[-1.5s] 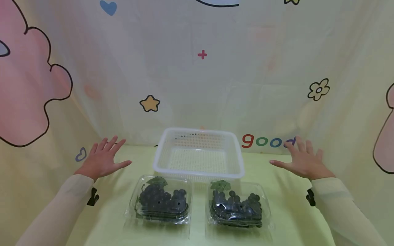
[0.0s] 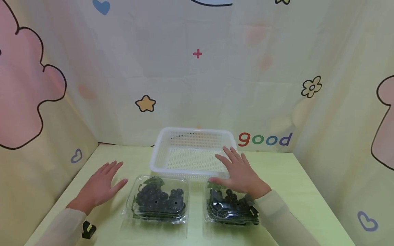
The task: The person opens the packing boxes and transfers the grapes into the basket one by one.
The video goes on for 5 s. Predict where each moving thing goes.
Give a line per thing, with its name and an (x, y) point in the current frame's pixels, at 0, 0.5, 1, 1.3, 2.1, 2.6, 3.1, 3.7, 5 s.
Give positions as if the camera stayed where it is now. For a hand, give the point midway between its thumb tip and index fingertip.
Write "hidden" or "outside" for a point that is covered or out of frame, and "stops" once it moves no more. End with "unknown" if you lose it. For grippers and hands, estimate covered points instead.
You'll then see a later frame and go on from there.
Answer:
left hand: (132, 168) (134, 173) (134, 179) (134, 181) (137, 192) stops
right hand: (215, 165) (201, 170) (186, 180) (176, 191) (158, 203) (156, 204) (154, 205) (152, 208) (139, 203)

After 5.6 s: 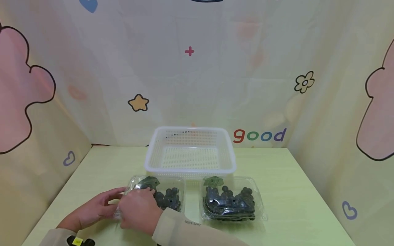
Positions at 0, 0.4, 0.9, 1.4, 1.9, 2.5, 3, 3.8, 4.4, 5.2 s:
left hand: (132, 193) (132, 193) (133, 193) (133, 193) (133, 193) (133, 192) (133, 192) (133, 192) (133, 200) (138, 210)
right hand: (133, 208) (130, 207) (141, 203) (161, 205) (175, 205) (173, 204) (172, 202) (174, 205) (174, 194) (173, 191)

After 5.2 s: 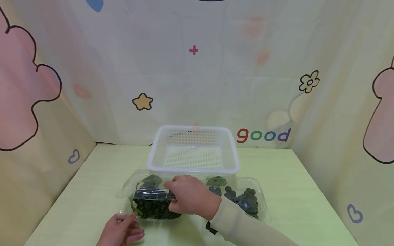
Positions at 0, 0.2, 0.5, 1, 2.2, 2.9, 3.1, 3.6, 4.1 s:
clear plastic clamshell box: (155, 197) (154, 197) (149, 197) (135, 191) (126, 178) (125, 177) (125, 177) (126, 177) (122, 178)
bunch of dark grapes with leaves: (156, 201) (155, 201) (150, 200) (134, 196) (119, 181) (118, 180) (117, 180) (118, 180) (114, 181)
left hand: (140, 209) (138, 208) (130, 206) (113, 191) (110, 167) (112, 167) (111, 172) (111, 174) (107, 175)
right hand: (176, 190) (175, 190) (169, 188) (151, 176) (146, 157) (146, 152) stops

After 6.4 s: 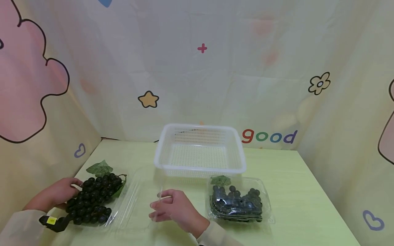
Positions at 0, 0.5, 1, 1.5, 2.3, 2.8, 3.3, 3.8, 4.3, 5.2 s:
clear plastic clamshell box: (117, 202) (117, 204) (121, 202) (124, 202) (125, 202) (124, 202) (124, 202) (125, 202) (125, 202) (136, 203)
bunch of dark grapes with leaves: (94, 198) (93, 200) (99, 198) (102, 196) (102, 196) (102, 196) (102, 196) (103, 196) (104, 196) (114, 198)
right hand: (159, 196) (161, 203) (168, 200) (173, 198) (177, 197) (166, 186) (143, 186) (139, 191) (139, 193) (149, 195)

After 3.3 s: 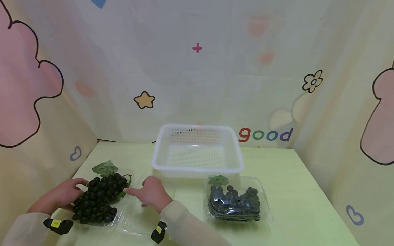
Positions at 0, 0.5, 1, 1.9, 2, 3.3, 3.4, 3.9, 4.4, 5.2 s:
clear plastic clamshell box: (122, 204) (123, 204) (123, 204) (134, 205) (135, 206) (150, 206) stops
bunch of dark grapes with leaves: (100, 198) (101, 199) (101, 199) (111, 201) (113, 201) (128, 202) stops
left hand: (97, 186) (99, 185) (99, 185) (107, 187) (108, 187) (122, 188) stops
right hand: (141, 188) (136, 193) (136, 195) (147, 197) (149, 196) (163, 197) (163, 197) (163, 194) (152, 187) (147, 189)

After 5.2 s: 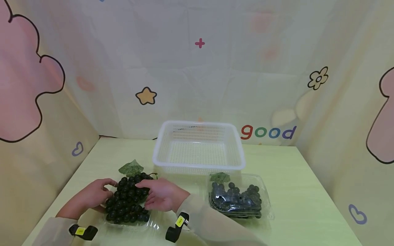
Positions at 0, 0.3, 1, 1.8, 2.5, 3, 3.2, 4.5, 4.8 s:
right hand: (149, 185) (145, 183) (143, 182) (144, 183) (135, 181) (137, 179) (135, 180) (138, 179) (140, 179)

